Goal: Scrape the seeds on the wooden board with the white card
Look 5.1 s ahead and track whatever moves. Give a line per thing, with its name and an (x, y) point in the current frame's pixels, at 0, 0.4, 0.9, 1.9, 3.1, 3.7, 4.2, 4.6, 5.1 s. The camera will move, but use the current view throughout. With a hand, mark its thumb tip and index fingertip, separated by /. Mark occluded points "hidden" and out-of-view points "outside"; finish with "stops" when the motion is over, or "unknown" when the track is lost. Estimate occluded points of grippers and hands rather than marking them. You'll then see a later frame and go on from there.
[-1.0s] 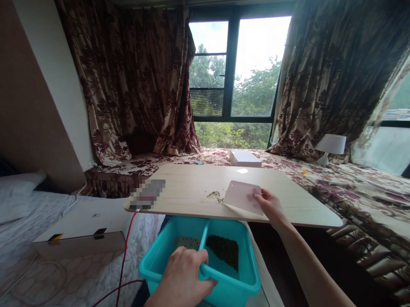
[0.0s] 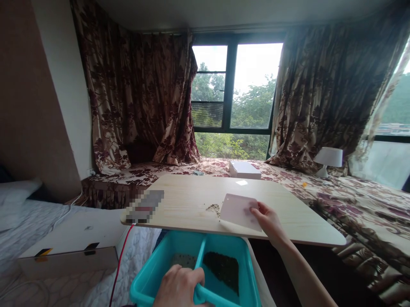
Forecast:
white plastic card: (240, 211) (239, 216) (248, 214) (239, 223) (240, 212) (245, 213) stops
teal two-compartment bin: (197, 274) (195, 273) (198, 276) (228, 280) (203, 281) (200, 274) (193, 270) (190, 273) (191, 273)
left hand: (201, 304)/(199, 292) (198, 299)/(198, 288) (203, 304)/(202, 293) (240, 304)/(231, 290) outside/(207, 299) (205, 303)/(202, 292) (197, 297)/(195, 285) stops
right hand: (250, 207)/(247, 204) (249, 211)/(246, 209) (260, 210)/(257, 207) (251, 218)/(249, 213) (250, 209)/(248, 205) (255, 209)/(253, 205) (254, 212)/(252, 208) (251, 213)/(248, 209) (253, 211)/(251, 207)

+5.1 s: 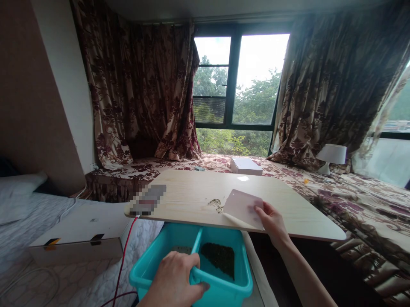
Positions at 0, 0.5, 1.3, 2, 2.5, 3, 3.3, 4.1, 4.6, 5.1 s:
white plastic card: (244, 208) (240, 207) (237, 207) (238, 209) (233, 210) (235, 212) (233, 210) (232, 208) (236, 208) (244, 206)
left hand: (200, 283)/(197, 275) (199, 282)/(197, 273) (199, 283)/(196, 275) (197, 279)/(194, 273) (194, 277)/(192, 272) (194, 278)/(192, 273) (193, 277)/(192, 273) (192, 276)/(191, 272) (193, 278)/(191, 273) (195, 279)/(193, 272)
right hand: (255, 205)/(253, 202) (250, 204)/(248, 201) (247, 203)/(245, 201) (249, 205)/(246, 202) (243, 205)/(241, 203) (247, 207)/(243, 204) (244, 206)/(241, 203) (242, 203)/(239, 201) (247, 205)/(244, 201) (256, 204)/(253, 200)

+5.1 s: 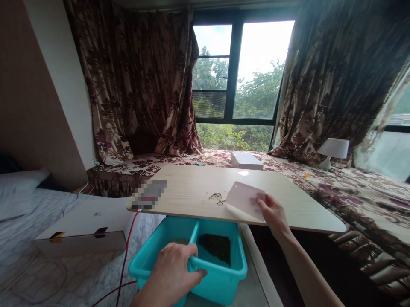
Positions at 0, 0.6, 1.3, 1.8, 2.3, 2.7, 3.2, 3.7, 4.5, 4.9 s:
white plastic card: (245, 200) (242, 198) (241, 201) (239, 202) (241, 200) (242, 198) (242, 201) (233, 203) (242, 197) (238, 198)
teal two-compartment bin: (190, 255) (191, 255) (191, 255) (191, 255) (191, 255) (217, 264) (227, 262) (229, 262) (209, 263) (205, 260)
left hand: (198, 269)/(195, 263) (197, 269)/(196, 264) (197, 270)/(195, 263) (197, 269)/(195, 264) (198, 267)/(196, 263) (224, 291)/(218, 281) (238, 289)/(229, 274) (241, 285)/(231, 272) (218, 290)/(211, 278) (215, 286)/(209, 275)
right hand: (257, 197)/(254, 194) (252, 195)/(249, 192) (252, 198)/(249, 195) (250, 198)/(247, 195) (253, 197)/(250, 193) (252, 195)/(250, 191) (253, 198)/(250, 194) (244, 200)/(242, 197) (252, 195)/(250, 191) (248, 195)/(245, 192)

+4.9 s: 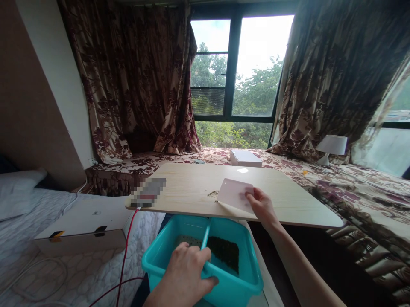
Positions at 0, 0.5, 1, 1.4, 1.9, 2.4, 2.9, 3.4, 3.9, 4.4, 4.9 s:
white plastic card: (236, 195) (236, 196) (235, 198) (234, 194) (242, 198) (238, 204) (234, 198) (233, 196) (231, 196) (231, 196) (227, 200)
teal two-compartment bin: (204, 257) (195, 254) (193, 253) (194, 252) (193, 252) (189, 251) (189, 251) (188, 251) stops
left hand: (214, 281)/(208, 270) (201, 271)/(196, 263) (199, 271)/(195, 264) (199, 272)/(195, 264) (198, 270)/(195, 262) (196, 265)/(191, 259) (196, 266)/(192, 259) (195, 266)/(190, 259) (194, 264)/(189, 257) stops
right hand: (246, 192)/(244, 189) (246, 192)/(243, 190) (246, 194)/(243, 191) (244, 191)/(242, 188) (253, 195)/(250, 192) (250, 200)/(247, 196) (243, 194)/(241, 191) (243, 193)/(240, 190) (241, 192)/(239, 189) (241, 192)/(239, 189) (237, 196)/(235, 193)

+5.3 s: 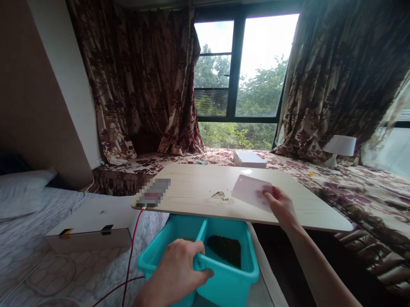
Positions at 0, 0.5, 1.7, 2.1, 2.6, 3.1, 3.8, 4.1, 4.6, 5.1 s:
white plastic card: (252, 192) (257, 196) (241, 201) (230, 206) (249, 195) (247, 192) (247, 198) (246, 198) (243, 198) (244, 195)
teal two-compartment bin: (199, 256) (241, 265) (235, 258) (233, 257) (208, 255) (206, 257) (203, 257) (202, 256) stops
left hand: (207, 269)/(202, 261) (252, 293)/(240, 274) (249, 286)/(236, 269) (246, 281)/(235, 266) (213, 276)/(209, 266) (215, 275)/(209, 264) (212, 274)/(207, 263) (212, 273)/(206, 262) (207, 275)/(205, 262) (208, 272)/(203, 263)
right hand: (262, 190)/(261, 186) (267, 194)/(266, 190) (251, 196)/(249, 193) (241, 200)/(238, 198) (259, 192)/(256, 190) (258, 191)/(255, 187) (258, 195)/(255, 191) (257, 194)/(254, 191) (254, 194)/(251, 191) (254, 191)/(251, 189)

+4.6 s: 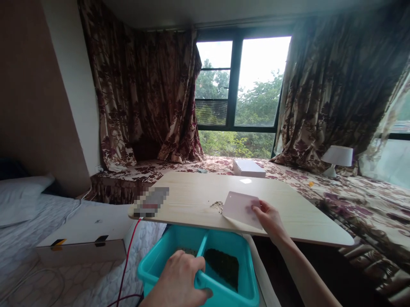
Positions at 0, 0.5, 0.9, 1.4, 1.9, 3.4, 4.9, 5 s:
white plastic card: (242, 209) (242, 206) (241, 208) (242, 206) (239, 210) (240, 205) (251, 203) (252, 204)
teal two-compartment bin: (199, 267) (198, 269) (197, 271) (196, 268) (190, 268) (190, 266) (206, 272) (219, 277)
left hand: (203, 294)/(202, 278) (204, 290)/(200, 280) (204, 290)/(201, 280) (203, 286)/(198, 278) (199, 280)/(194, 272) (197, 279)/(193, 271) (215, 289)/(209, 278) (227, 301)/(221, 286)
right hand: (252, 205)/(249, 202) (252, 202)/(249, 200) (251, 203)/(247, 200) (252, 203)/(249, 199) (250, 206)/(247, 202) (250, 203)/(248, 200) (262, 201)/(261, 197) (263, 202)/(262, 198)

